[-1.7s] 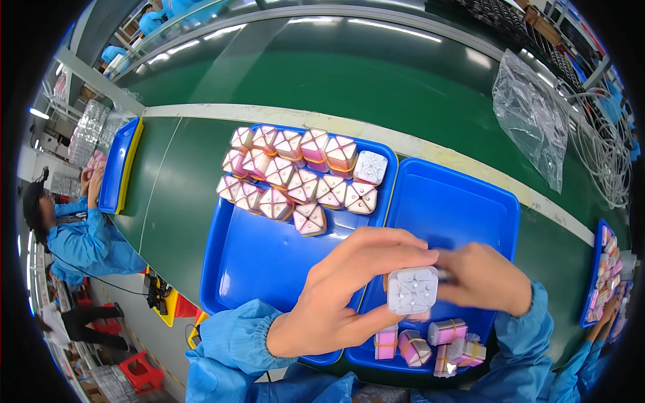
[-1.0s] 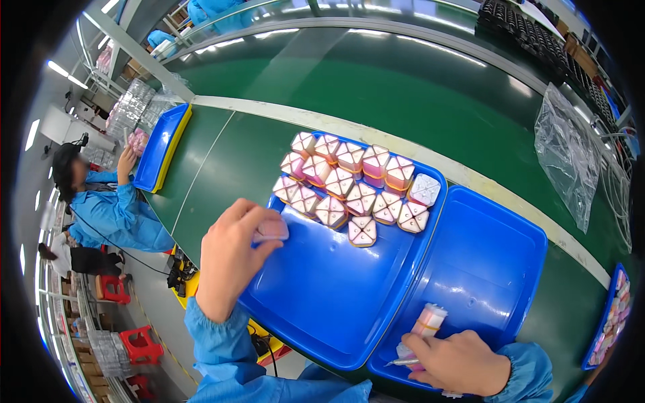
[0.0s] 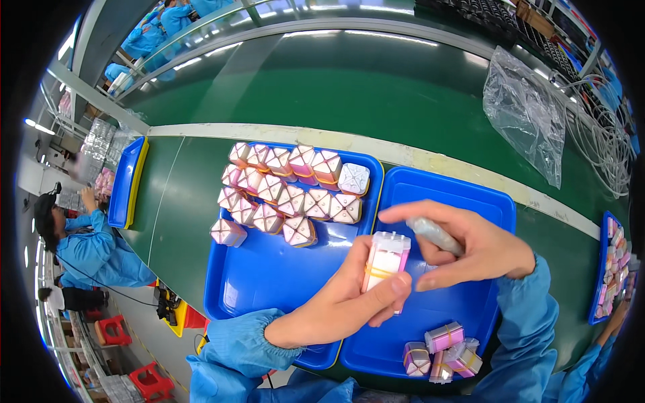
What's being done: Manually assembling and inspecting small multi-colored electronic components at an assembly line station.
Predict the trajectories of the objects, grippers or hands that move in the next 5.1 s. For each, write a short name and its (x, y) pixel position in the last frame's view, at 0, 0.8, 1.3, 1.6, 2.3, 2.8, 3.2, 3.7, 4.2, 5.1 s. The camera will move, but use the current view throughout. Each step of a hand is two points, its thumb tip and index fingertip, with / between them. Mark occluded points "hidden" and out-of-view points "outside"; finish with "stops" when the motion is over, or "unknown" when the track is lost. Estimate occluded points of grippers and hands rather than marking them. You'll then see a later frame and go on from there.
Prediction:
pink and white banded component bundle: (385, 267) (384, 269) (387, 271) (391, 285) (377, 350) (374, 353) (378, 303) (388, 295) (330, 262) (297, 212)
small silver glue tube: (435, 235) (427, 205) (426, 205) (427, 206) (431, 269) (430, 274) (429, 278) (429, 283) (420, 273) (473, 272)
left hand: (403, 282)/(398, 249) (396, 279)/(410, 241) (401, 278)/(406, 239) (392, 315)/(409, 255) (379, 375)/(402, 321) (389, 370)/(397, 342) (369, 345)/(408, 256) (381, 327)/(400, 275) (316, 277)/(331, 257) (416, 327)/(406, 222)
right hand: (417, 274)/(393, 224) (416, 215)/(415, 216) (417, 216)/(414, 217) (418, 216)/(416, 217) (407, 300)/(400, 258) (412, 315)/(398, 285) (412, 314)/(401, 283) (410, 315)/(400, 284) (410, 309)/(404, 277) (422, 314)/(425, 255)

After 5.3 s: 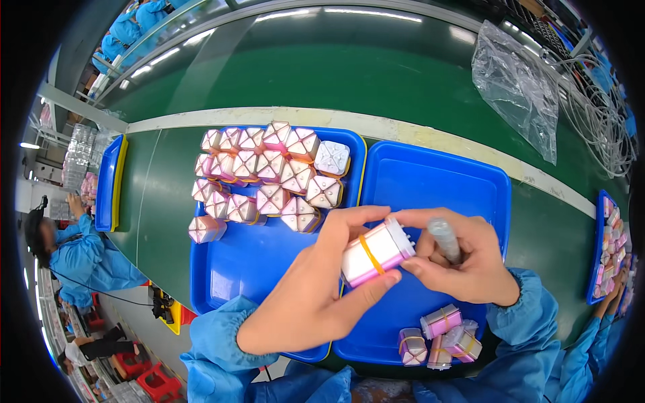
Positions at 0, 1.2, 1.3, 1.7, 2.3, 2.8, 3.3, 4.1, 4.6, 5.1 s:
pink and white banded component bundle: (376, 253) (383, 273) (391, 270) (380, 274) (365, 298) (362, 278) (388, 298) (390, 305) (390, 304) (396, 309)
small silver glue tube: (444, 240) (413, 229) (413, 229) (412, 231) (415, 229) (415, 230) stops
left hand: (395, 288)/(387, 218) (405, 290)/(408, 238) (408, 288)/(407, 236) (390, 283)/(402, 247) (388, 335)/(395, 292) (387, 316)/(380, 259) (380, 319)/(418, 263) (378, 322)/(421, 266) (383, 325)/(419, 270) (382, 334)/(423, 278)
right hand: (406, 273)/(395, 216) (406, 238)/(421, 237) stops

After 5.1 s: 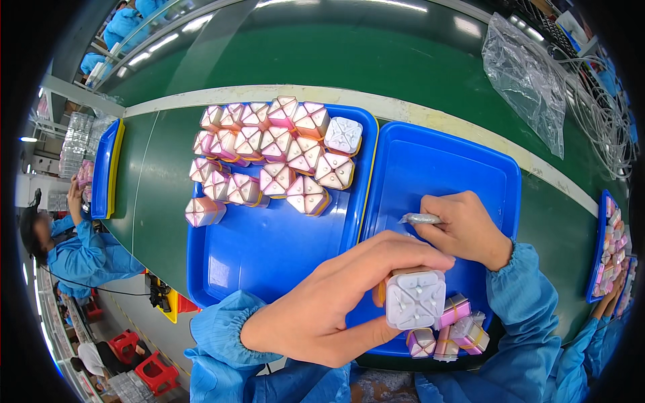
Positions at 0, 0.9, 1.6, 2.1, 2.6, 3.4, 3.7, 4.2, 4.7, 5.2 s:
pink and white banded component bundle: (413, 298) (419, 309) (406, 282) (397, 265) (376, 242) (383, 241) (379, 258) (393, 291) (392, 283) (371, 296)
small silver glue tube: (421, 219) (419, 221) (420, 221) (419, 220) (421, 221) (424, 221) (419, 221) (418, 221) (425, 223) (416, 326)
left hand: (397, 325)/(442, 265) (396, 334)/(447, 278) (397, 311)/(435, 240) (423, 308)/(420, 234) (391, 263)/(388, 195) (382, 255)/(389, 177) (392, 300)/(402, 223) (399, 332)/(415, 256) (398, 316)/(409, 249) (386, 330)/(389, 259)
right hand: (417, 227)/(430, 222) (416, 228)/(430, 224) (415, 229)/(428, 224) (416, 229)/(428, 224) (416, 230)/(427, 224) (414, 230)/(426, 224) (416, 230)/(426, 223) (415, 229)/(426, 223) (416, 239)/(427, 230) (423, 360)/(415, 321)

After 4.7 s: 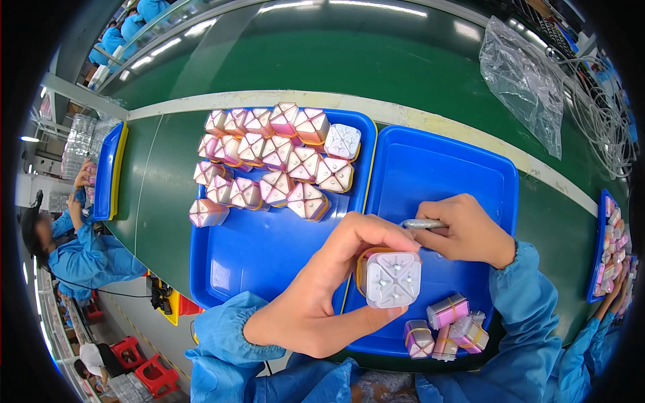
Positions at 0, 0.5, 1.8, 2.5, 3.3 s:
pink and white banded component bundle: (390, 278) (370, 290) (207, 224) (213, 221) (213, 221)
pink and white banded component bundle: (419, 339) (419, 339) (404, 328) (435, 239) (429, 162)
small silver glue tube: (423, 224) (416, 326) (403, 334) (430, 332) (445, 178)
left hand: (397, 312)/(407, 245) (385, 326)/(386, 255) (213, 237)/(195, 200) (391, 256)/(406, 246) (380, 275)/(389, 259)
right hand: (414, 239)/(425, 231) (423, 359)/(414, 321) (417, 340)/(412, 318) (432, 293)/(415, 285) (428, 196)/(441, 159)

